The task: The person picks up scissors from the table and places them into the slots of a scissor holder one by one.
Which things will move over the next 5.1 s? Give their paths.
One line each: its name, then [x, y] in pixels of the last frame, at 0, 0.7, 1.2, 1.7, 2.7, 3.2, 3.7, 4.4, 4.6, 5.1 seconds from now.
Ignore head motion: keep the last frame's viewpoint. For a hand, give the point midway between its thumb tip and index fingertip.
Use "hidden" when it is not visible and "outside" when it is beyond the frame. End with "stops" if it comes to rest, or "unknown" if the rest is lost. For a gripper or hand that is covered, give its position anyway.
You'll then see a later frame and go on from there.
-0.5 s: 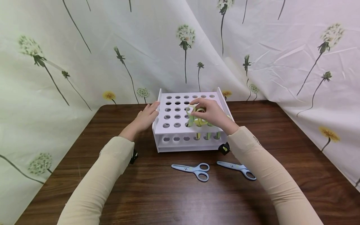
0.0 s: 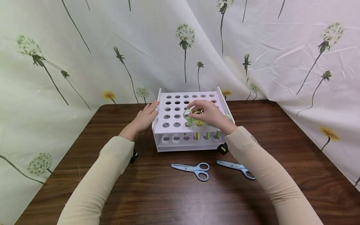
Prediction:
right hand: [181, 112] [180, 114] [182, 113] [188, 114] [217, 116] [232, 121] [234, 130] [231, 144] [230, 148] [231, 157]

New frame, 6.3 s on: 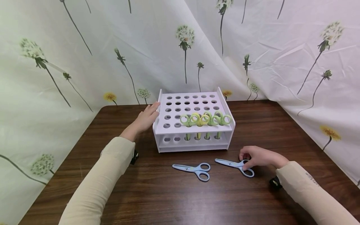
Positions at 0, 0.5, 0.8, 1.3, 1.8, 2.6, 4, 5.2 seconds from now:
light blue scissors: [236, 165] [234, 163] [233, 162] [232, 161] [230, 152] [226, 144] [203, 120] [189, 112]
right hand: [234, 164] [231, 165] [232, 163] [230, 162] [230, 154] [224, 142] [200, 113] [182, 103]

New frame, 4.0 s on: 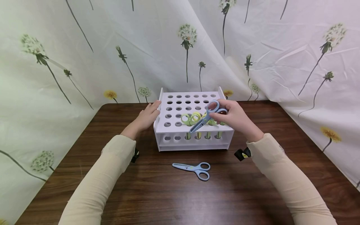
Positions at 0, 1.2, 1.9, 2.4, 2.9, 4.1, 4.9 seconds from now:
light blue scissors: [205, 119] [191, 111] [184, 110] [181, 114] [179, 117] [179, 124] [179, 123]
right hand: [202, 112] [184, 102] [177, 102] [173, 107] [171, 112] [169, 119] [178, 117]

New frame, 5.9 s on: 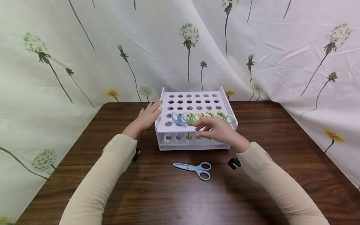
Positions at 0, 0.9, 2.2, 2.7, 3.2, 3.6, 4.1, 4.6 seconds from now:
right hand: [188, 131] [194, 142] [195, 154] [194, 158] [195, 163] [195, 166] stops

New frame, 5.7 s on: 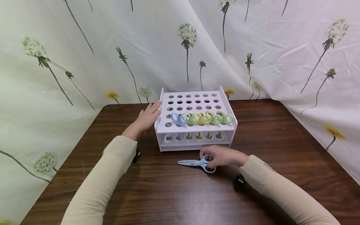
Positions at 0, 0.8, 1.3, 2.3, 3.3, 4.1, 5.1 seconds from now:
light blue scissors: [197, 162] [195, 151] [193, 146] [189, 124] [180, 109] [173, 110] hidden
right hand: [198, 164] [193, 148] [191, 138] [187, 114] [174, 100] [166, 100] unknown

